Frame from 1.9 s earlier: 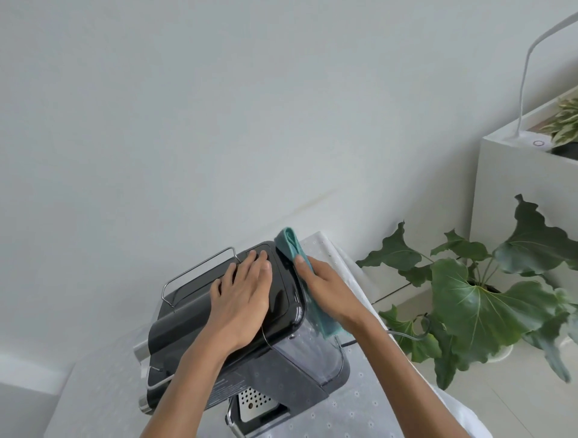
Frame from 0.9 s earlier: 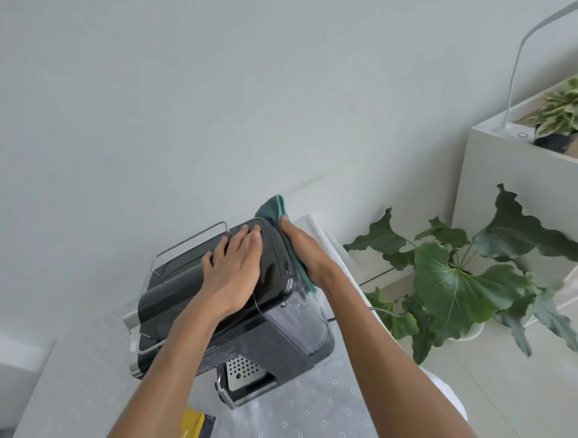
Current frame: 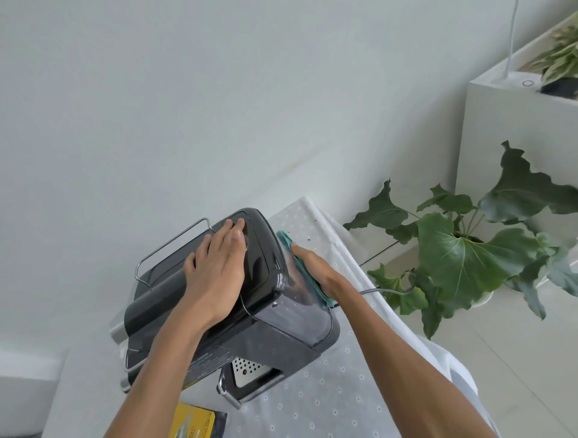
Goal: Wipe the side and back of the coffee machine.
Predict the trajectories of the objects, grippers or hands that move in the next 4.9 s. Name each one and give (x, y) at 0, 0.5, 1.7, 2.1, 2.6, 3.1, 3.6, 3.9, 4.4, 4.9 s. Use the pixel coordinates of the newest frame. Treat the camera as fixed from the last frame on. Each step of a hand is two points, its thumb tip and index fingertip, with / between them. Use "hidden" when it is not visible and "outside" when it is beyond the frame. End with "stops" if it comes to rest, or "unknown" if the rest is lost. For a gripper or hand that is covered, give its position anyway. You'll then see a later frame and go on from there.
blue-teal towel: (303, 269) (300, 265) (326, 296) (339, 332) (316, 350) (314, 352) (339, 344) (346, 333) (341, 311) (318, 299)
left hand: (233, 232)/(242, 215) (233, 232)/(243, 214) (242, 233)/(241, 213) (241, 232)/(241, 214) (241, 238)/(247, 214) (223, 264)/(246, 223) (218, 272)/(245, 222) (225, 268)/(246, 223) (225, 266)/(245, 221) (219, 255)/(240, 227)
right hand: (290, 242)/(284, 267) (289, 241)/(280, 261) (313, 283)/(309, 257) (318, 301)/(335, 277) (288, 330)/(322, 312) (278, 339)/(310, 315) (310, 321)/(332, 298) (319, 309)/(318, 286) (314, 275)/(298, 279) (312, 279)/(305, 277)

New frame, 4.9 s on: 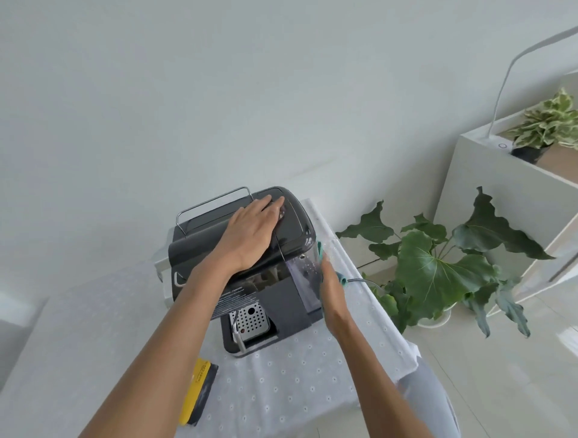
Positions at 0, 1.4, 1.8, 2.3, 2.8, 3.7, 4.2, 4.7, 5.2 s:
black espresso coffee machine: (246, 273) (233, 270) (236, 262) (230, 264) (250, 282) stops
blue-teal towel: (325, 271) (250, 283) (257, 258) (285, 243) (247, 189) (239, 230) (256, 236) (254, 231) (255, 239)
left hand: (273, 209)/(282, 196) (202, 203)/(206, 216) (195, 193)/(209, 187) (155, 220)/(151, 203) (168, 244)/(166, 225) (176, 240)/(167, 222) (171, 239)/(167, 222) stops
right hand: (327, 250)/(315, 255) (281, 248)/(259, 260) (281, 205)/(271, 194) (237, 171)/(228, 154) (260, 192)/(248, 200) (214, 241)/(216, 222) (219, 261)/(227, 228) (215, 251)/(221, 219) (221, 271)/(228, 234)

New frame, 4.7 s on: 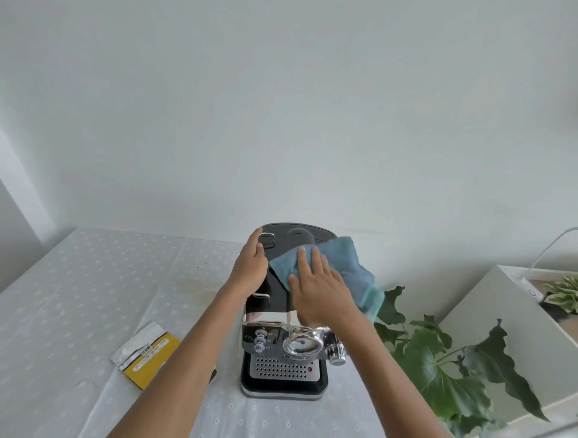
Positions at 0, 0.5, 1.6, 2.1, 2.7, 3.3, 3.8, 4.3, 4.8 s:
blue-teal towel: (332, 271) (339, 280) (379, 257) (357, 273) (344, 305) (335, 297) (351, 303) (365, 287) (335, 253)
left hand: (259, 242)/(261, 224) (259, 241)/(259, 225) (300, 242)/(291, 229) (351, 263)/(345, 242) (351, 267)/(347, 241) (351, 267)/(349, 243) (353, 266)/(349, 241) (265, 246)/(260, 220) (261, 255)/(260, 233)
right hand: (294, 271)/(304, 246) (301, 293)/(312, 262) (405, 226)/(391, 248) (362, 269)/(350, 276) (350, 274)/(338, 279) (337, 267)/(324, 268) (357, 282)/(356, 263) (372, 231)/(360, 221) (352, 261)/(340, 246)

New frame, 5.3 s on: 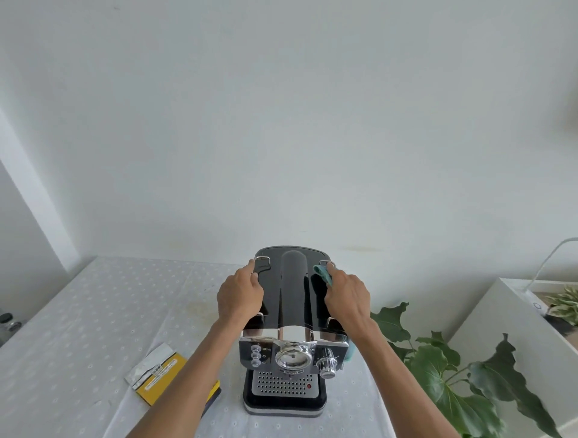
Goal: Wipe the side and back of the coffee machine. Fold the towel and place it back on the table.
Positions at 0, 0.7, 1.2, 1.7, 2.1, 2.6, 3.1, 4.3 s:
black espresso coffee machine: (291, 330) (281, 305) (283, 307) stops
blue-teal towel: (323, 275) (315, 252) (336, 288) (362, 273) (364, 298) (361, 336) (371, 412) (349, 428)
left hand: (251, 271)/(250, 257) (244, 250)/(244, 240) (249, 253)/(248, 242) (348, 271)/(349, 242) (341, 274)/(329, 283) (371, 300)/(370, 302) (344, 379)/(355, 349) outside
right hand: (341, 287)/(330, 268) (326, 264)/(319, 248) (324, 256)/(325, 246) (369, 247)/(356, 250) (397, 284)/(384, 256) (396, 342)/(384, 307) (416, 379)/(392, 341) outside

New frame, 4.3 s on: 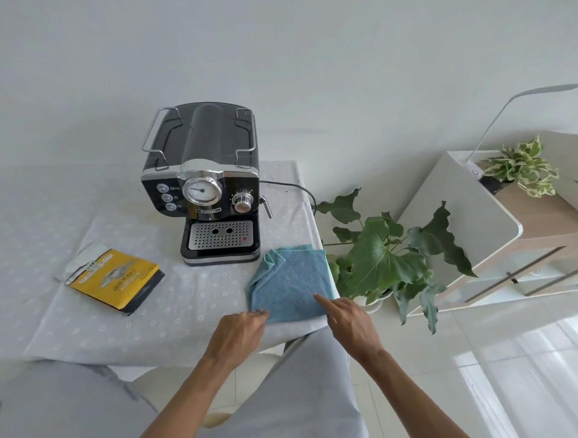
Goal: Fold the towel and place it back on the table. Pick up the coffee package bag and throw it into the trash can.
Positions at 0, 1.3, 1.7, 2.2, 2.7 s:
blue-teal towel: (291, 284) (283, 273) stops
yellow coffee package bag: (113, 277) (113, 277) (113, 277) (86, 275) outside
left hand: (259, 329)/(263, 327) (246, 291)/(245, 270) (111, 293)/(109, 274) (96, 291)/(93, 278) outside
right hand: (333, 323)/(317, 296) (291, 287)/(295, 269) (173, 272)/(174, 259) (116, 264)/(121, 256) (6, 260)/outside

